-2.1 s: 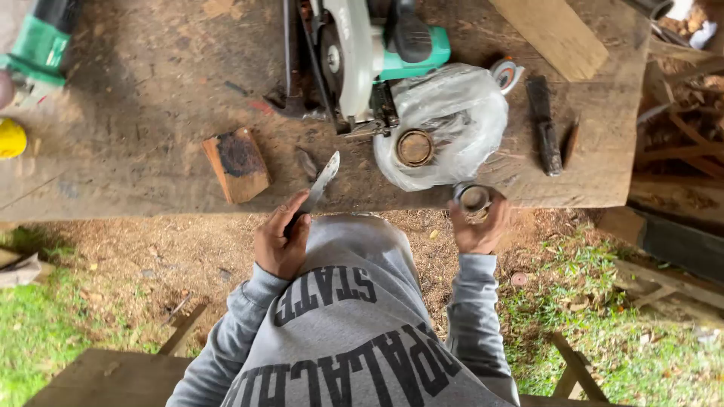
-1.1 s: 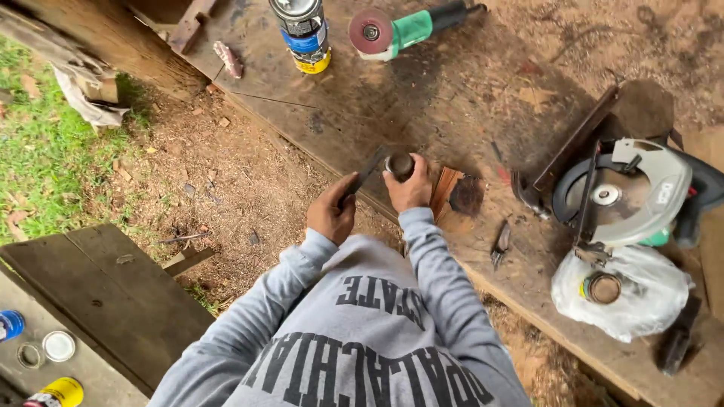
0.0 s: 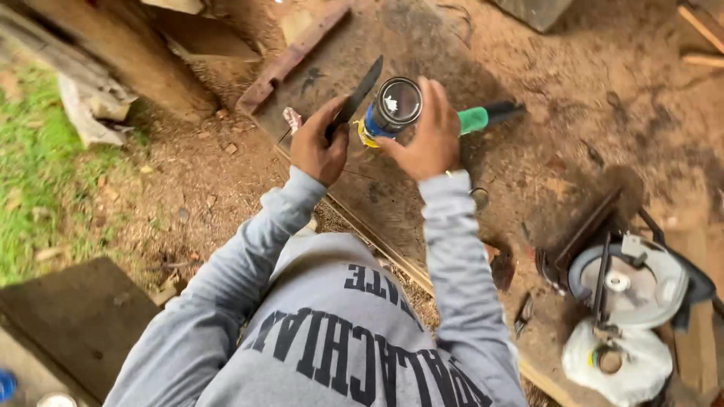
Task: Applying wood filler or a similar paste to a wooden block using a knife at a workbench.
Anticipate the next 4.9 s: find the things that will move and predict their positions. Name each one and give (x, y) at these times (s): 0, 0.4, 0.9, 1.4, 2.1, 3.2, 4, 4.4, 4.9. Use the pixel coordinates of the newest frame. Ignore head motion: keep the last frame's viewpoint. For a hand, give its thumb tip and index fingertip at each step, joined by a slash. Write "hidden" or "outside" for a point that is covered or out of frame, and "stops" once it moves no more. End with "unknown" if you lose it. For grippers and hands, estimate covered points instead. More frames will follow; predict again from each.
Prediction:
knife with black handle: (351, 104) (377, 165) (430, 117) (439, 128) (427, 126) (472, 148) (441, 151) (459, 165) (465, 176)
blue-labelled can: (390, 111) (432, 194) (431, 222) (432, 223) (430, 221) (431, 223) (424, 226) (423, 227) (406, 242)
round metal can lid: (399, 99) (447, 189) (450, 222) (448, 224) (446, 218) (447, 220) (437, 224) (438, 226) (412, 249)
left hand: (341, 136)/(342, 108) (365, 178)/(370, 162) (436, 135)/(440, 144) (442, 145)/(445, 152) (431, 144)/(433, 154) (466, 160)/(464, 176) (439, 167)/(441, 170) (452, 177)/(450, 183) (459, 189)/(452, 196)
right hand: (380, 139)/(424, 82) (421, 206)/(469, 181) (404, 234)/(455, 204) (413, 221)/(447, 207) (414, 220)/(444, 207) (414, 220)/(440, 211) (397, 235)/(442, 208) (405, 225)/(442, 214) (391, 245)/(426, 221)

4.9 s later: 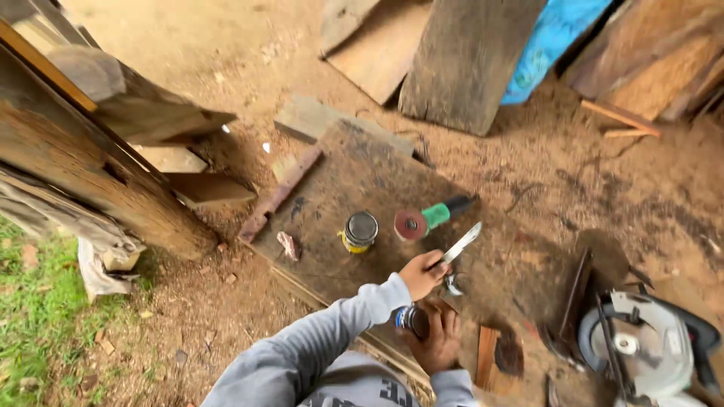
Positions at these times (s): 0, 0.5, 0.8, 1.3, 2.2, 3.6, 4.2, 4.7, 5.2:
knife with black handle: (450, 254) (399, 290) (394, 293) (375, 310) (377, 282) (402, 295) (398, 304) (464, 347) (447, 347)
blue-labelled can: (411, 321) (410, 319) (410, 315) (422, 307) (421, 297) (439, 297) stops
round metal can lid: (419, 323) (414, 319) (415, 315) (465, 309) hidden hidden hidden hidden hidden
stained wooden block: (500, 360) (500, 360) (500, 360) (500, 360) (500, 360) (498, 340) (486, 346) stops
left hand: (448, 266)/(443, 273) (404, 294)/(406, 298) (405, 295)/(406, 298) (392, 282)/(387, 284) (397, 302)/(400, 297) (399, 307)/(395, 295) (394, 306)/(395, 305) (450, 353)/(466, 344) (428, 368)/(456, 343)
right hand: (398, 326)/(425, 299) (400, 320)/(410, 302) (401, 320)/(410, 301) (450, 301)/(457, 299) (402, 316)/(437, 288) (480, 350)/(517, 350) (460, 363)/(518, 376) (466, 387)/(522, 365) (474, 389)/(513, 361)

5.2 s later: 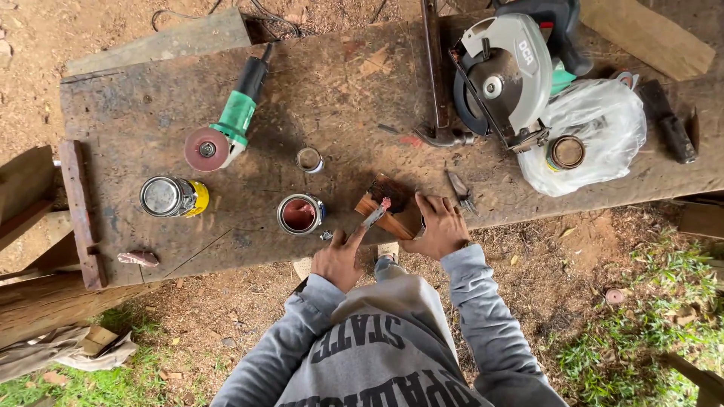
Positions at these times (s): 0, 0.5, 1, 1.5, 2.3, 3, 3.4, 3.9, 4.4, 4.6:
knife with black handle: (356, 234) (354, 232) (356, 238) (308, 240) (215, 280) (172, 286) (181, 293) (191, 289) (212, 270) (292, 234)
blue-labelled can: (301, 214) (301, 214) (301, 214) (301, 214) (291, 226) (269, 242) (287, 232) (267, 191) stops
round metal can lid: hidden hidden hidden hidden hidden hidden (292, 228) (262, 189) stops
yellow-labelled can: (174, 197) (174, 197) (174, 197) (174, 197) (174, 197) (174, 197) (174, 197) (188, 212) (266, 236) (326, 220)
round metal can lid: (159, 196) (159, 196) (159, 196) (159, 196) (159, 196) (159, 196) (159, 196) (176, 211) (266, 239) (326, 222)
stained wooden block: (388, 208) (388, 206) (386, 208) (382, 194) (404, 204) stops
left hand: (353, 265)/(362, 223) (352, 259)/(364, 220) (355, 263)/(360, 233) (303, 270)/(305, 238) (225, 300)/(209, 279) (186, 304)/(162, 286) (188, 303)/(173, 288) (191, 302)/(191, 283) (211, 288)/(221, 277) (291, 248)/(288, 241)
right hand: (402, 246)/(421, 191) (402, 246)/(422, 191) (401, 245)/(420, 190) (376, 245)/(406, 178) (290, 243)/(275, 197) (228, 236)/(224, 203) (300, 248)/(273, 217) (205, 235)/(156, 196) (265, 261)/(257, 214) (313, 240)/(328, 196)

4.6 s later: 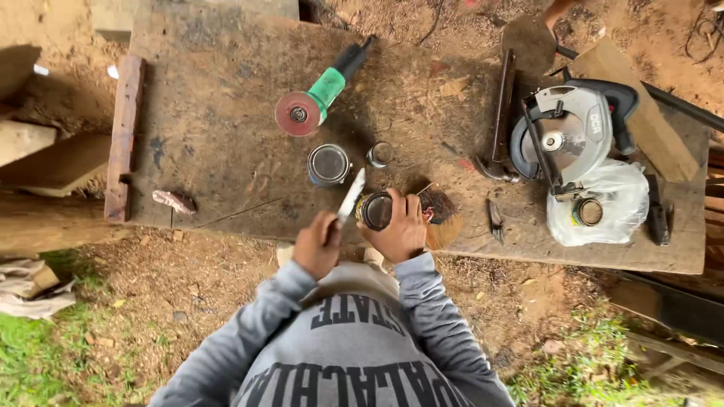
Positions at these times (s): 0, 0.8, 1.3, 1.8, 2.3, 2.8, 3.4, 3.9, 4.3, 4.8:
knife with black handle: (342, 215) (363, 199) (364, 205) (350, 199) (339, 216) (383, 233) (407, 245) (399, 248) (395, 251) (424, 272)
round metal can lid: (379, 211) (378, 222) (386, 216) (425, 188) (430, 151) stops
stained wooden block: (438, 217) (438, 217) (438, 217) (438, 217) (438, 217) (421, 226) (427, 246) (425, 248) (438, 260) (437, 281)
left hand: (337, 228)/(336, 221) (358, 214)/(351, 208) (361, 213)/(355, 198) (350, 207)/(349, 193) (340, 229)/(345, 218) (374, 251)/(375, 227) (397, 263)/(420, 236) (386, 268)/(401, 241) (395, 254)/(401, 244) (428, 276)/(415, 275)
right hand: (360, 226)/(390, 188) (369, 230)/(359, 195) (369, 233)/(390, 186) (394, 197)/(429, 165) (448, 211)/(470, 191) (432, 243)/(449, 234) (444, 263)/(435, 254) (444, 266)/(436, 258) (471, 277)/(463, 264) (472, 280)/(461, 269)

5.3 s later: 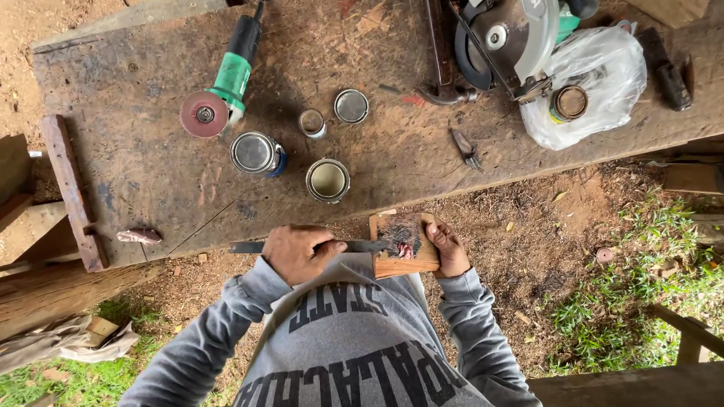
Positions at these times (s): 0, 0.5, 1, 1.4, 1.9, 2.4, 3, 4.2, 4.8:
knife with black handle: (328, 246) (313, 224) (315, 211) (345, 218) (298, 235) (281, 236) (246, 202) (277, 211) (283, 213)
stained wooden block: (403, 243) (391, 224) (404, 206) (384, 222) (383, 219) (384, 206) (384, 194) (378, 181) (377, 182)
left hand: (343, 249)/(330, 249) (308, 234)/(315, 216) (309, 225)/(310, 212) (336, 232)/(349, 213) (299, 244)/(314, 229) (276, 244)/(280, 231) (294, 195)/(291, 187) (280, 216)/(275, 205) (281, 226)/(272, 212)
right hand: (434, 227)/(419, 215) (428, 212)/(419, 205) (441, 205)/(433, 198) (419, 211)/(405, 204) (418, 207)/(406, 199) (422, 200)/(413, 192) (420, 200)/(417, 189) (397, 208)/(420, 185) (361, 216)/(368, 200)

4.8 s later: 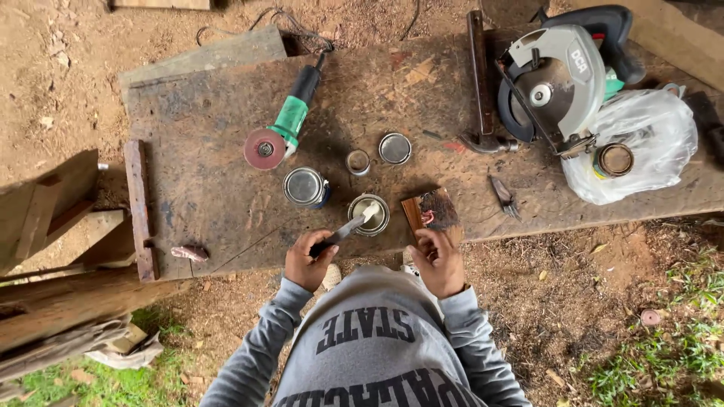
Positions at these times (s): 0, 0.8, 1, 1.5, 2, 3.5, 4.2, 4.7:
knife with black handle: (337, 236) (339, 236) (345, 236) (341, 238) (345, 244) (432, 250) (421, 254) (422, 254)
stained wooden block: (432, 217) (432, 217) (435, 219) (437, 219) (439, 220) (469, 255) (477, 261) (470, 264)
left hand: (334, 249)/(328, 234) (340, 246)/(331, 231) (345, 249)/(339, 236) (342, 255)/(334, 237) (343, 254)/(345, 247) (428, 260)/(442, 247) (415, 262)/(434, 248) (414, 269)/(454, 257)
right hand: (411, 248)/(420, 234) (441, 250)/(463, 243) (435, 250)/(472, 234) (431, 243)/(466, 230) (450, 232)/(462, 232) (493, 250)/(479, 243) (499, 253)/(479, 239) (490, 255)/(470, 242)

